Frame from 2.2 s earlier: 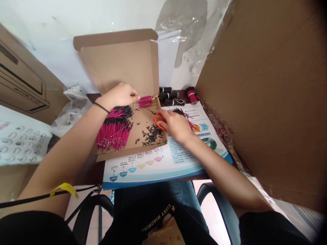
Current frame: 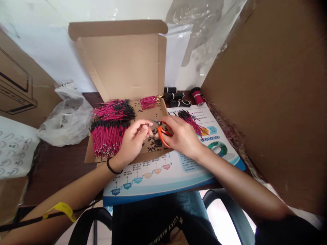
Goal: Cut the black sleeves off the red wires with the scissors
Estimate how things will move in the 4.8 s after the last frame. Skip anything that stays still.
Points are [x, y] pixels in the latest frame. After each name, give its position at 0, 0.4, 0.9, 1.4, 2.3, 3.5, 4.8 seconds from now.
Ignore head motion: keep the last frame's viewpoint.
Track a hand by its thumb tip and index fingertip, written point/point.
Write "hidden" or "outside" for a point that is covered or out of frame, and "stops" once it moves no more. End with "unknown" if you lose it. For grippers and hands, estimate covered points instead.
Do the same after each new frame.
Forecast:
left hand: [149, 125]/[152, 125] [150, 125]/[150, 124] [152, 128]/[149, 127] [152, 129]/[149, 127] [154, 130]/[154, 133] [153, 128]/[154, 131] [152, 127]/[154, 130]
right hand: [160, 132]/[159, 123] [156, 135]/[159, 127] [155, 135]/[158, 130] [156, 136]/[157, 129] [157, 135]/[160, 132] [159, 135]/[161, 131] [160, 133]/[161, 128]

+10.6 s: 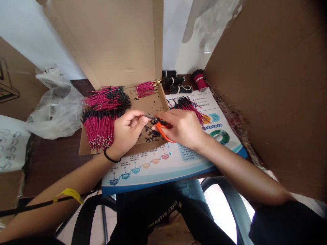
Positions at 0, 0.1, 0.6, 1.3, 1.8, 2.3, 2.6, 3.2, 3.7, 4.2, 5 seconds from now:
left hand: [148, 117]/[145, 116] [148, 117]/[146, 117] [150, 118]/[148, 118] [145, 113]/[147, 114] [148, 116]/[144, 114] [149, 117]/[144, 115] [150, 118]/[146, 118] [149, 117]/[144, 115] [149, 118]/[145, 115] [141, 111]/[146, 113] [151, 118]/[147, 117]
right hand: [154, 125]/[157, 120] [154, 125]/[157, 120] [155, 122]/[156, 119] [158, 120]/[158, 115] [155, 122]/[156, 116] [154, 124]/[155, 119] [155, 124]/[156, 120] [155, 123]/[156, 118] [156, 123]/[157, 118] [159, 120]/[158, 114] [156, 122]/[156, 116]

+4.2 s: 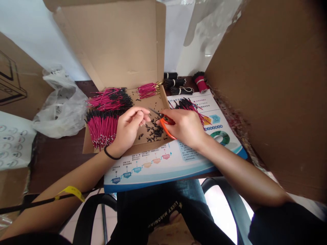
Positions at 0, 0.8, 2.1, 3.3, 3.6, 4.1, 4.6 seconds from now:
left hand: [143, 112]/[148, 113] [152, 118]/[149, 117] [151, 116]/[149, 119] [151, 115]/[150, 119] [151, 115]/[151, 117] stops

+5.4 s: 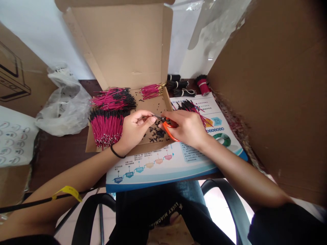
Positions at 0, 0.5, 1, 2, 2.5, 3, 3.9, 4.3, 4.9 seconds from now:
orange-handled scissors: [166, 123] [166, 124] [165, 125] [166, 121] [173, 118] [169, 120] [166, 123] [165, 125] [164, 126]
red wire with black sleeve: [153, 117] [154, 117] [153, 116] [155, 119] [157, 118] [154, 117] [148, 119] stops
right hand: [160, 124]/[161, 118] [161, 124]/[162, 118] [160, 124]/[160, 117] [162, 123]/[159, 115] [161, 122]/[164, 110] [159, 125]/[159, 112] [161, 123]/[162, 119] [160, 124]/[161, 119] [160, 125]/[159, 119]

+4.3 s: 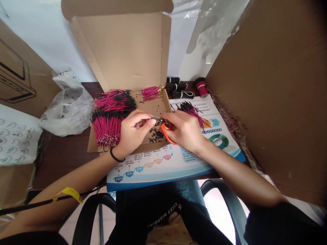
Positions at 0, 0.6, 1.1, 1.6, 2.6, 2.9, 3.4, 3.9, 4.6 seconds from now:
orange-handled scissors: [164, 126] [163, 127] [166, 124] [165, 125] [172, 118] [168, 121] [167, 120] [164, 124] [164, 126]
red wire with black sleeve: [147, 121] [146, 122] [148, 121] [149, 122] [155, 117] [153, 120] [147, 117] [147, 119] [147, 121]
left hand: [156, 120]/[154, 120] [155, 120]/[153, 122] [156, 120]/[156, 119] [157, 122]/[157, 123] [147, 112]/[146, 125] [154, 119]/[156, 118] [149, 115]/[150, 114] [153, 118]/[152, 117] [154, 119]/[153, 120]
right hand: [159, 125]/[160, 120] [159, 126]/[159, 120] [163, 122]/[161, 117] [161, 124]/[160, 120] [162, 123]/[163, 113] [163, 125]/[159, 118] [165, 122]/[159, 112] [159, 125]/[160, 119] [159, 125]/[159, 120]

